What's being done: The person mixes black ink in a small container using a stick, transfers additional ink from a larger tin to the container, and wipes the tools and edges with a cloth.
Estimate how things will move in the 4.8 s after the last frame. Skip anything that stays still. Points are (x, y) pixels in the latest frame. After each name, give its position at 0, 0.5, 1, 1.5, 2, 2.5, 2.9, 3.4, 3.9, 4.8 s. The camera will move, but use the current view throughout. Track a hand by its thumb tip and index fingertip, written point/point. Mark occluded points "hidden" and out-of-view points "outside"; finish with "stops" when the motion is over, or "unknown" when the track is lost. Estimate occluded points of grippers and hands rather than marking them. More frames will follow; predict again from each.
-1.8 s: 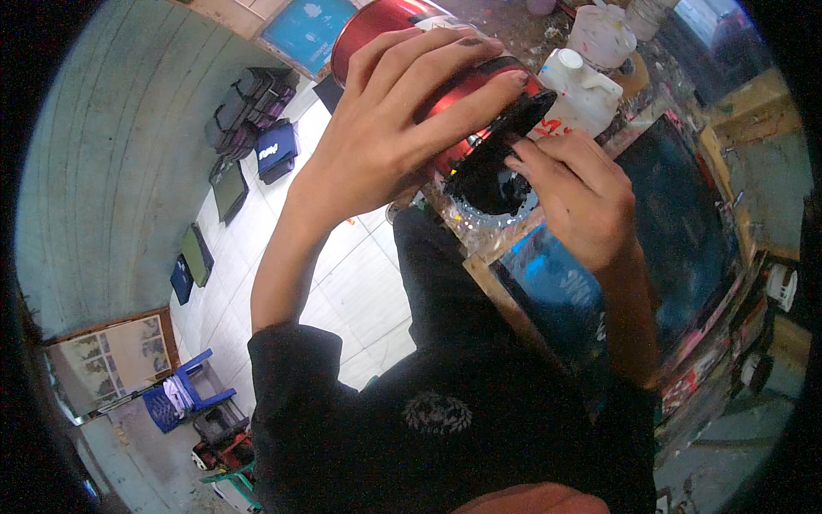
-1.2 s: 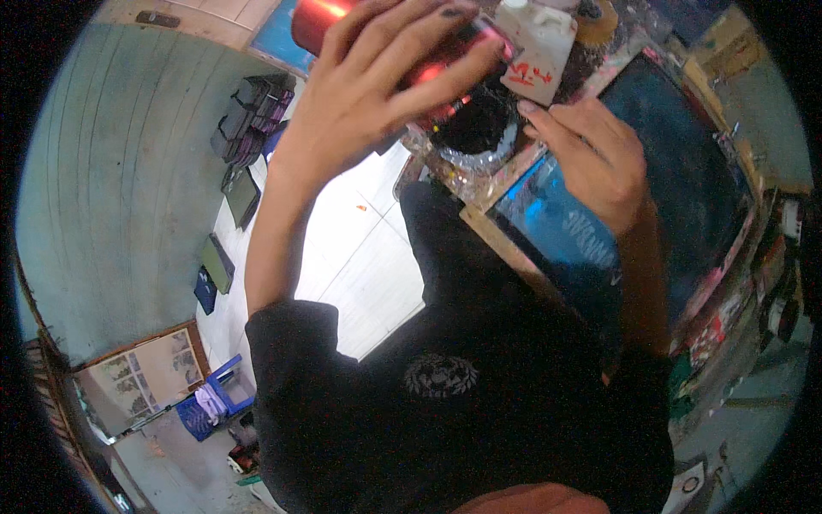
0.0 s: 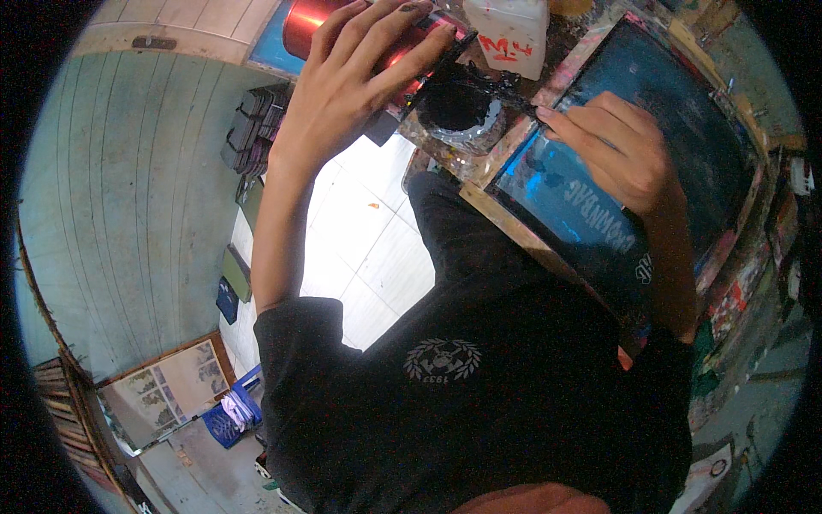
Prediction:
large red tin of black ink: (380, 46) (368, 49) (360, 50) (385, 62) (388, 58) (794, 195) hidden hidden hidden hidden
ink-coated scooping stick: (519, 104) (518, 109) (507, 113) (469, 61) hidden hidden hidden hidden hidden hidden
left hand: (401, 67)/(449, 28) (401, 70)/(437, 19) (387, 65)/(419, 10) (389, 100)/(403, 14) (385, 99)/(366, 18) unknown
right hand: (573, 143)/(549, 109) (563, 142)/(551, 118) (546, 141)/(537, 121) (509, 71)/(490, 48) outside (786, 279)/(787, 281) (787, 274)/(799, 284) unknown

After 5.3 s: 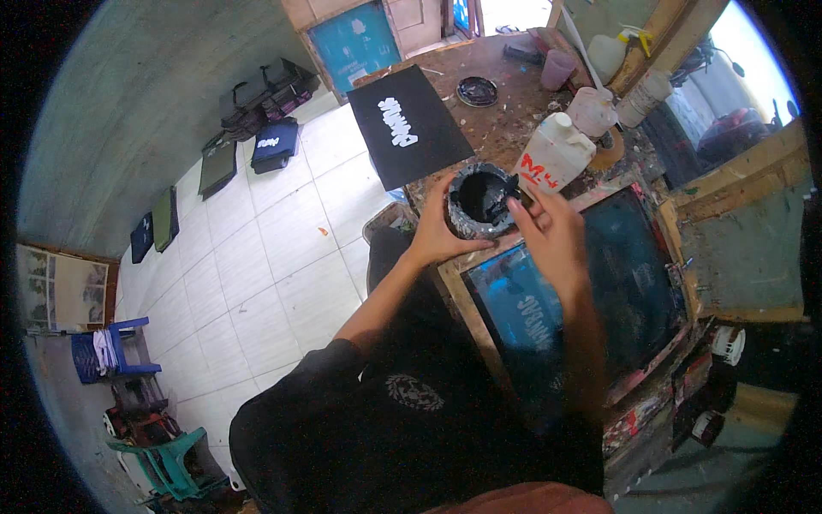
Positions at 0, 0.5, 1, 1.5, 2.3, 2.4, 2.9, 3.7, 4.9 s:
small ink-crusted mixing container: (482, 202) (484, 218) (483, 220) (486, 216) (487, 219) (482, 219) (488, 222) stops
black-handled stirring spoon: (512, 190) (494, 201) (501, 213) (506, 208) (498, 206) (499, 210) (507, 222) (516, 217) (512, 214)
left hand: (491, 246)/(457, 172) (487, 252)/(464, 187) stops
right hand: (519, 212)/(531, 196) (500, 209)/(501, 195) (504, 227)/(505, 214) (504, 224)/(505, 209) (504, 222)/(503, 208) (504, 225)/(502, 211) (511, 235)/(511, 223) (516, 226)/(520, 214) (512, 228)/(514, 214)

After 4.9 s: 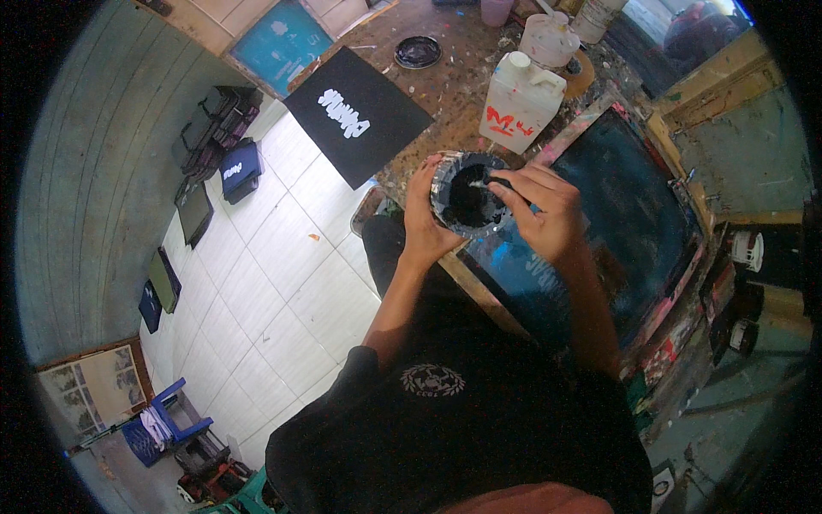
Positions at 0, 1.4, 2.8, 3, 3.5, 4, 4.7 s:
black-handled stirring spoon: (493, 181) (502, 191) (509, 179) stops
right hand: (498, 196)/(495, 180) (503, 197)/(504, 185) stops

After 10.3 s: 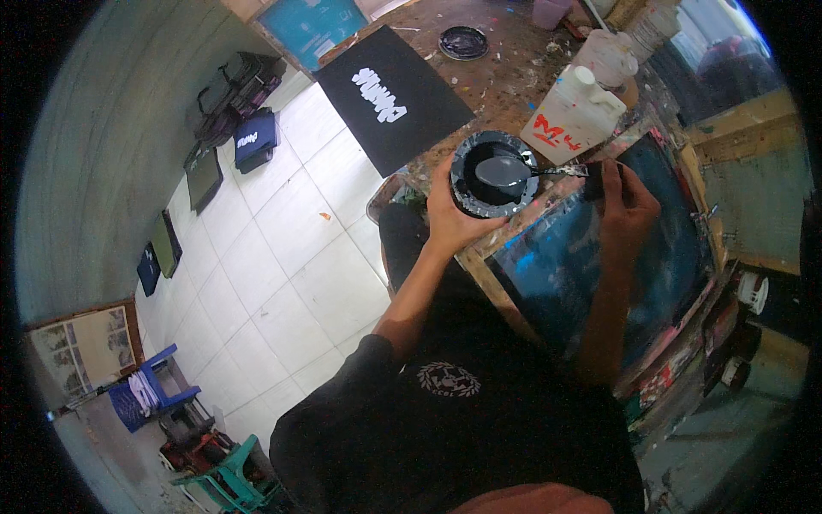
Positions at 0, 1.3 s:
black-handled stirring spoon: (555, 171) (530, 165)
right hand: (604, 164)/(600, 165) (538, 174)/(543, 159)

